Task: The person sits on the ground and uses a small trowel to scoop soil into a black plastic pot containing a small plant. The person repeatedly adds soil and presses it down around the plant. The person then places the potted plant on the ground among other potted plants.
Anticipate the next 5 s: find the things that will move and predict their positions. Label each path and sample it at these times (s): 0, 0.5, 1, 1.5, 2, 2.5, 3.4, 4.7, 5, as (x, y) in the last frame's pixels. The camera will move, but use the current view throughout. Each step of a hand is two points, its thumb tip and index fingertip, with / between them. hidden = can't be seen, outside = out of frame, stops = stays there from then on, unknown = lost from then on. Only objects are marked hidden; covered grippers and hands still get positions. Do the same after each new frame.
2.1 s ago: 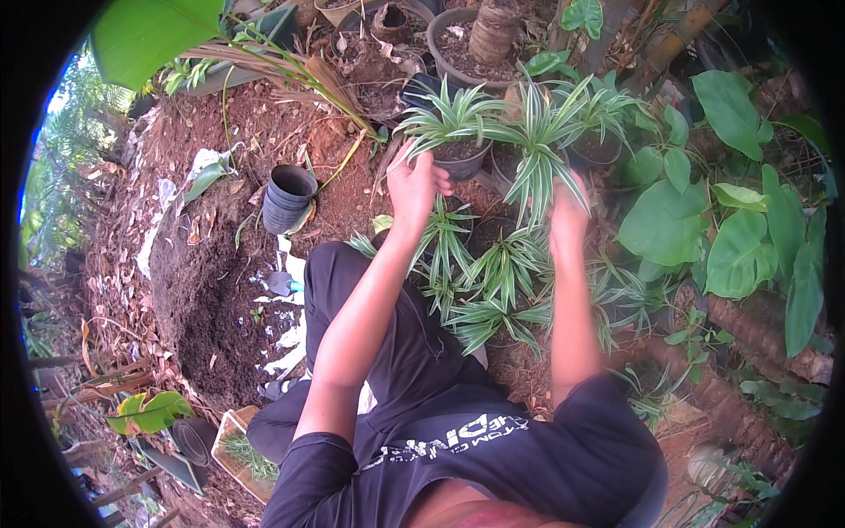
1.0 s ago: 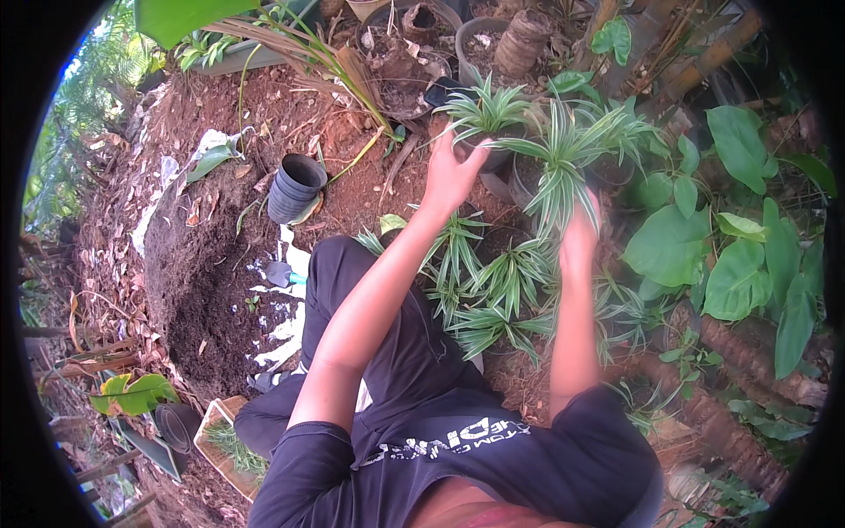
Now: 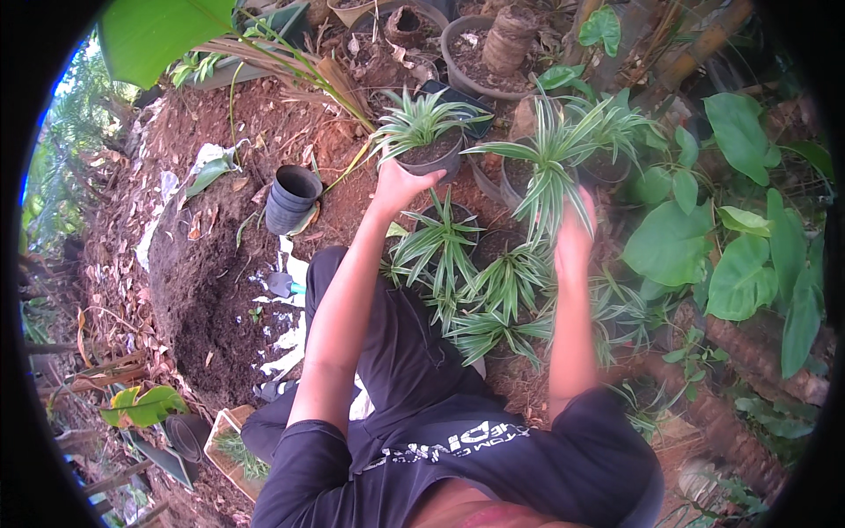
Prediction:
small spider plant in black pot: (429, 145) (438, 127) (441, 119) (484, 131) (485, 130) (485, 130) (482, 132) (486, 128) (488, 127)
left hand: (443, 176)/(416, 137) (454, 159)/(418, 112) (454, 149)/(419, 106) (496, 161)/(445, 108) (500, 158)/(454, 118) (501, 162)/(449, 113) (494, 167)/(449, 123) stops
right hand: (562, 197)/(573, 183) (563, 197)/(574, 184) (563, 196)/(573, 183) (567, 197)/(573, 183) (570, 197)/(575, 183) (571, 197)/(577, 183) (539, 205)/(553, 196) (514, 203)/(532, 192) (517, 201)/(538, 191)

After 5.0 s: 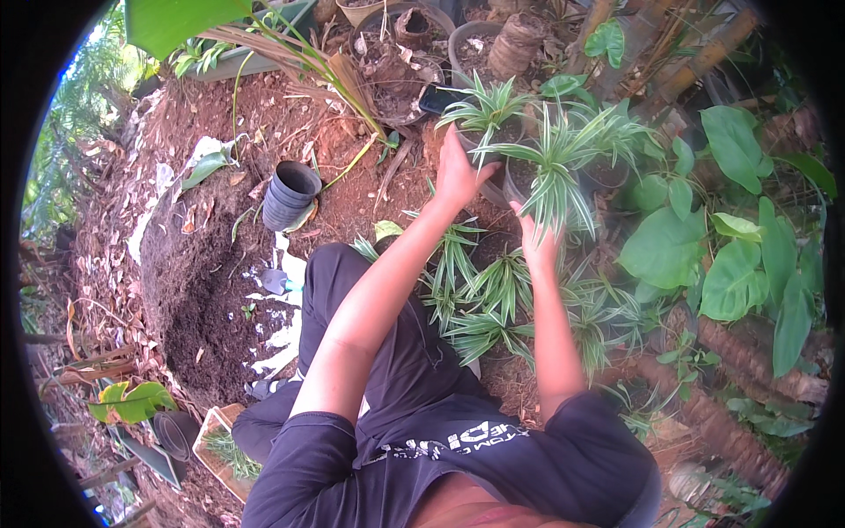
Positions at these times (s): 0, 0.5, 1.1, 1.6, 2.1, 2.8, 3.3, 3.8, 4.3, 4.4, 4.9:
empty black plastic pot: (294, 183) (294, 183) (294, 183) (294, 183) (294, 183) (300, 172) (286, 155) (249, 321) (250, 350) (258, 329) (247, 341)
left hand: (496, 168)/(454, 120) (491, 170)/(447, 120) (476, 199)/(429, 149) (451, 211)/(417, 172) (356, 263)/(347, 244) (273, 335)/(268, 329) (260, 343)/(256, 337) (257, 344)/(255, 338) (257, 359)/(250, 354) (259, 349)/(252, 344) (248, 362)/(241, 358)
right hand: (517, 204)/(538, 195) (513, 203)/(534, 189) (525, 229)/(562, 214) (513, 237)/(531, 222) (414, 255)/(407, 245) (314, 171)/(317, 160) (306, 159)/(308, 154) (277, 310)/(274, 311) (275, 344)/(262, 344) (282, 320)/(268, 312) (275, 295)/(267, 284)

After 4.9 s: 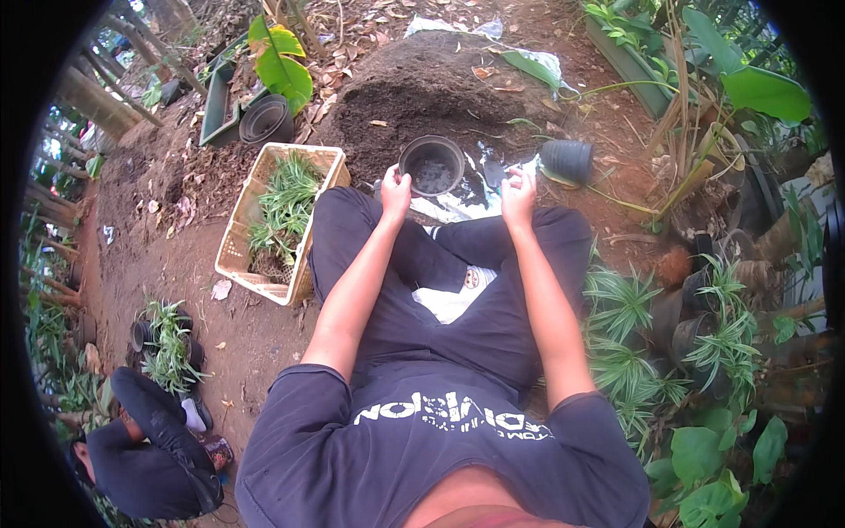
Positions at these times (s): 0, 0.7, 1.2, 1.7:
empty black plastic pot: (432, 166) (428, 83) (451, 109) (446, 109)
left hand: (407, 174)/(404, 166) (397, 60)/(408, 52) (425, 94)/(433, 87) (418, 98)/(427, 92)
right hand: (504, 181)/(510, 169) (504, 162)/(510, 154) (518, 175)/(519, 169) (535, 147)/(537, 139)

